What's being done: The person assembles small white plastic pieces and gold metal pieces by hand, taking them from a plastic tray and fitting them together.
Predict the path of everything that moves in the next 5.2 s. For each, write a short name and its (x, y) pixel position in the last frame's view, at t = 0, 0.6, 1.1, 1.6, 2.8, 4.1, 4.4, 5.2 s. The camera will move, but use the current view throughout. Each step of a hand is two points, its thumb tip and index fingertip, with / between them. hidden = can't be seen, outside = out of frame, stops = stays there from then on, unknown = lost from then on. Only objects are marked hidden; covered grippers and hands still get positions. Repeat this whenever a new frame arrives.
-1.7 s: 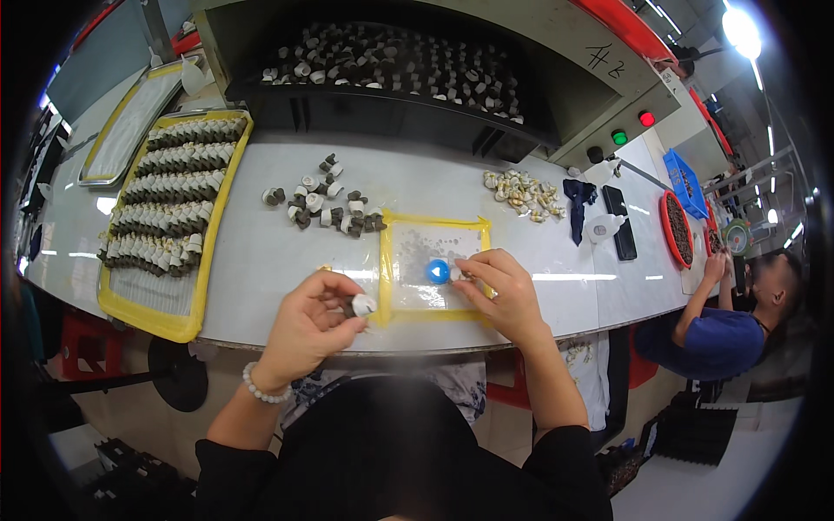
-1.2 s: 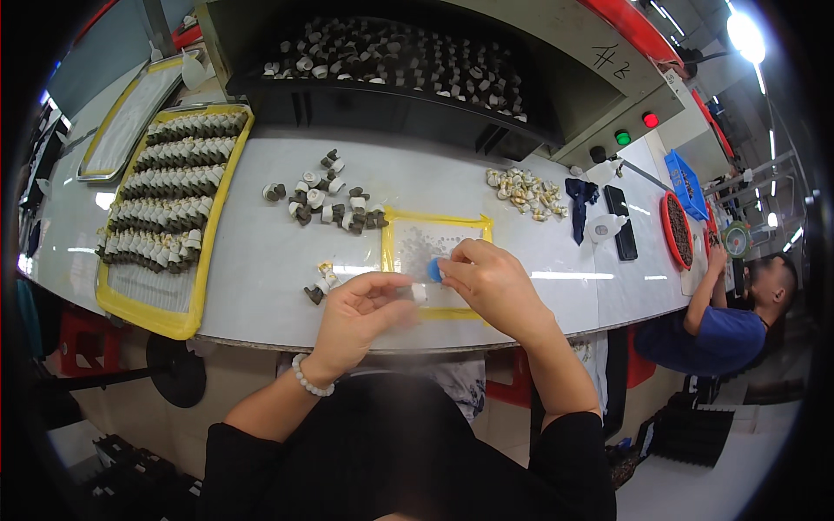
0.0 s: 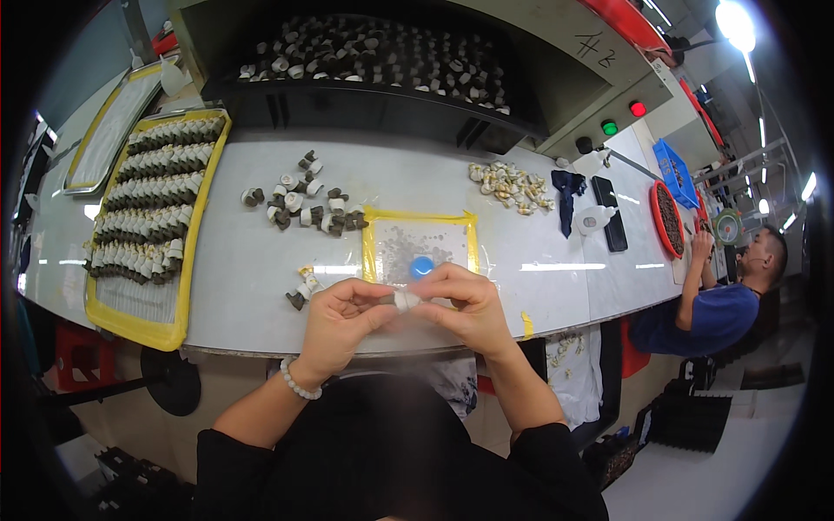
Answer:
white and dark gray figurine body: (399, 301) (279, 288) hidden hidden hidden hidden hidden hidden
small white and gold figurine top: (413, 300) (289, 273) hidden hidden hidden hidden hidden hidden
white and dark gray figurine body: hidden (279, 215) (279, 217) (285, 246) (392, 295) stops
small white and gold figurine top: hidden (526, 215) (471, 268) (466, 283) (427, 268) (419, 292) (420, 295) (427, 267)
left hand: (389, 312)/(389, 294) (276, 297)/(268, 280) (285, 232)/(274, 214) (290, 254)/(271, 236) (388, 314)/(391, 284) stops
right hand: (415, 316)/(412, 288) (527, 212)/(531, 202) (478, 283)/(468, 266) (476, 305)/(468, 288) (436, 279)/(427, 265) (422, 301)/(417, 280) (420, 307)/(416, 284) (439, 279)/(427, 266)

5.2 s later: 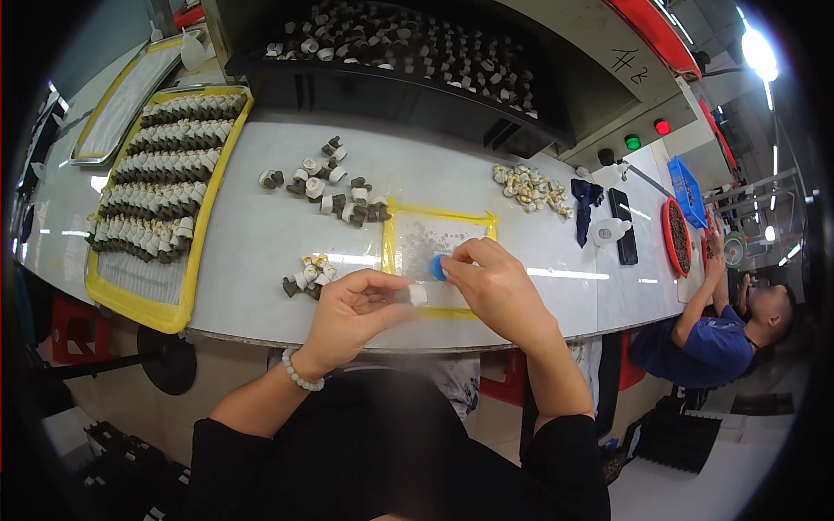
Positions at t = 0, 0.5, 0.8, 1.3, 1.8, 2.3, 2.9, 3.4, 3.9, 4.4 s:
white and dark gray figurine body: (412, 294) (411, 294) (410, 292) (410, 295) (402, 306) (291, 269) stops
small white and gold figurine top: (446, 266) (450, 265) (450, 279) (434, 293) (423, 304) (293, 249) stops
white and dark gray figurine body: (271, 180) (271, 180) (271, 180) (271, 180) (271, 180) (271, 180) (263, 197) (393, 309) (411, 304) (414, 302)
small white and gold figurine top: hidden hidden hidden hidden hidden (532, 201) (476, 272) (471, 268) (448, 266) (446, 266)
left hand: (403, 312)/(405, 283) (402, 313)/(405, 284) (402, 310)/(404, 283) (401, 310)/(405, 285) (384, 311)/(390, 292) (288, 280)/(281, 259) (271, 204)/(267, 190) (393, 320)/(400, 289) (410, 316)/(417, 292) (411, 313)/(417, 289)
right hand: (457, 279)/(447, 264) (456, 279)/(450, 260) (450, 293)/(447, 270) (434, 303)/(431, 280) (457, 288)/(452, 271) (526, 209)/(531, 191) (485, 284)/(486, 276) (477, 282)/(476, 262) (459, 278)/(446, 263) (463, 279)/(447, 265)

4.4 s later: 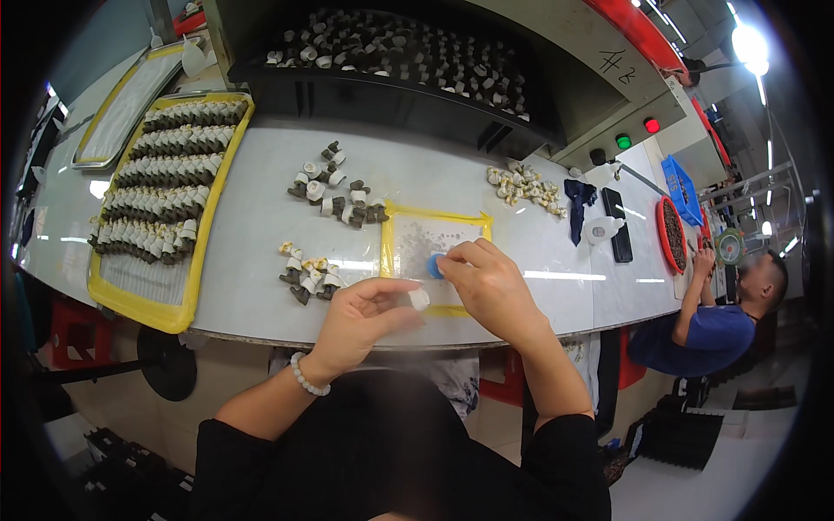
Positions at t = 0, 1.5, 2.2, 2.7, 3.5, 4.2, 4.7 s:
white and dark gray figurine body: (413, 300) (417, 305) (289, 267) (276, 264) hidden hidden hidden
small white and gold figurine top: (443, 266) (436, 301) (300, 248) (279, 246) hidden hidden hidden
bunch of assembled figurines: hidden hidden (316, 278) (295, 267) stops
left hand: (410, 311)/(416, 287) (410, 317)/(413, 294) (297, 285)/(288, 265) (281, 275)/(274, 256) (288, 275)/(280, 253) (298, 277)/(292, 260) (300, 290)/(294, 264)
right hand: (460, 277)/(444, 264) (442, 310)/(435, 289) (425, 321)/(417, 289) (341, 301)/(323, 271) (335, 295)/(319, 269) (326, 295)/(320, 274) (321, 294)/(321, 275)

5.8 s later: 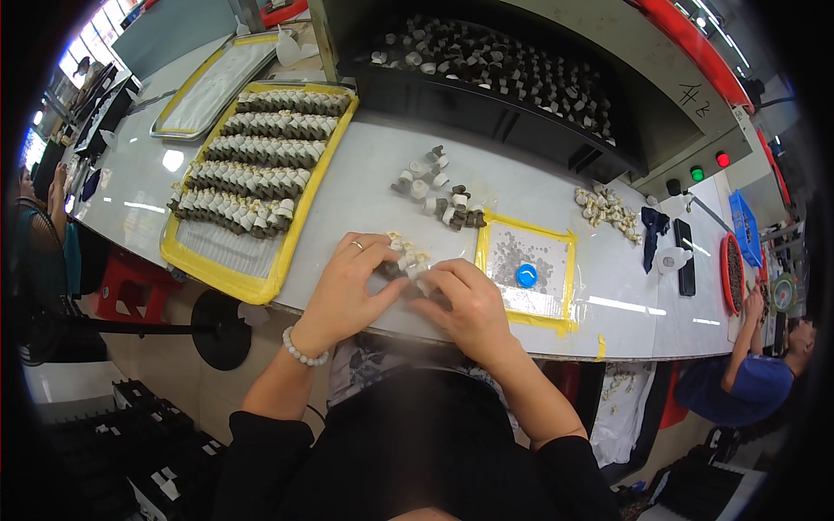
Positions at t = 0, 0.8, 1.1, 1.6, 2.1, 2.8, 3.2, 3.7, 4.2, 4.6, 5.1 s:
bunch of assembled figurines: (407, 264) (412, 272) (414, 274) (269, 265) (262, 256) (252, 258) stops
pile of white and dark gray figurine bodies: (437, 190) (437, 190) (437, 190) (437, 190) (437, 190) (438, 194) (423, 205) (410, 237) stops
translucent glue bottle: (671, 259) (671, 259) (671, 259) (671, 259) (671, 259) (671, 259) (671, 259) (671, 266) (576, 300) (574, 297) (572, 294)
left hand: (396, 283)/(394, 257) (421, 303)/(406, 260) (427, 302)/(422, 270) (291, 280)/(265, 261) (281, 262)/(254, 254) (475, 192)/(445, 144) (443, 228)/(440, 195) (430, 272)/(424, 211) (417, 281)/(391, 218) (426, 286)/(398, 224) (425, 287)/(399, 227)
right hand: (415, 307)/(425, 279) (439, 298)/(439, 292) (445, 299)/(446, 292) (452, 302)/(451, 293) (453, 303)/(451, 293) (584, 306)/(587, 295) (673, 274)/(689, 268) (669, 259)/(665, 252) (561, 309)/(571, 294) (563, 308)/(575, 292) (562, 307)/(577, 288)

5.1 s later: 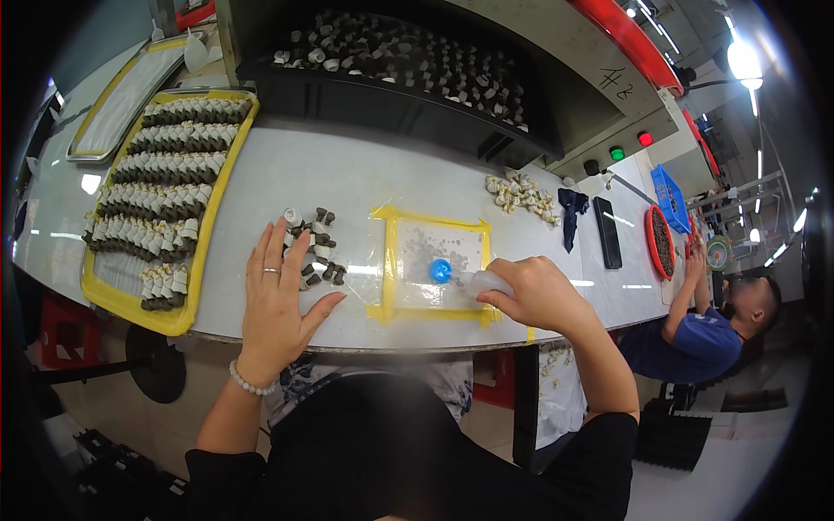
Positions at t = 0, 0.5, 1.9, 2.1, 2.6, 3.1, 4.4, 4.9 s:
translucent glue bottle: (491, 284) (516, 279) (594, 261) stops
pile of white and gold figurine tops: (521, 197) (521, 197) (507, 199) (509, 212) (501, 222) (504, 234) (528, 236) (528, 236)
white and dark gray figurine body: hidden hidden hidden hidden hidden hidden (311, 282) (402, 293)
right hand: (482, 298)/(496, 277) (503, 287)/(510, 269) (509, 206)/(514, 187) (509, 212)/(512, 193) (491, 216)/(500, 206) (501, 200)/(507, 189) (454, 281)/(451, 263) (452, 280)/(446, 262)

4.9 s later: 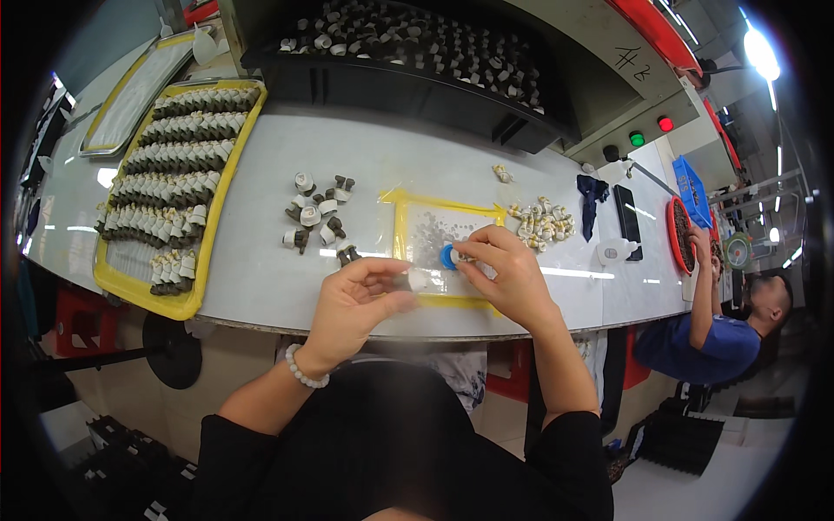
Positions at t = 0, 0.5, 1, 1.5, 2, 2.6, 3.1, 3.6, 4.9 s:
white and dark gray figurine body: (410, 279) (419, 282) (429, 295) (328, 284) hidden hidden (333, 285) stops
small white and gold figurine top: (460, 257) (444, 281) (438, 296) (333, 262) (336, 263) stops
white and dark gray figurine body: (347, 253) (347, 253) (347, 253) (347, 253) (372, 266) (406, 284) (421, 280) (426, 286) (325, 284)
small white and gold figurine top: hidden hidden hidden (515, 240) (510, 250) (476, 256) (454, 254) (450, 280) (329, 263)
left hand: (404, 297)/(405, 266) (412, 302)/(416, 275) (411, 309)/(415, 288) (337, 302)/(328, 281) (368, 270)/(369, 247) (408, 301)/(405, 268) (417, 300)/(417, 268) (419, 302)/(420, 272) (319, 294)/(317, 276)
right hand: (464, 266)/(458, 248) (444, 293)/(442, 269) (441, 308)/(432, 287) (512, 243)/(519, 237) (513, 262)/(512, 244) (484, 263)/(482, 246) (464, 261)/(457, 245) (459, 289)/(449, 266) (532, 261)/(529, 250)

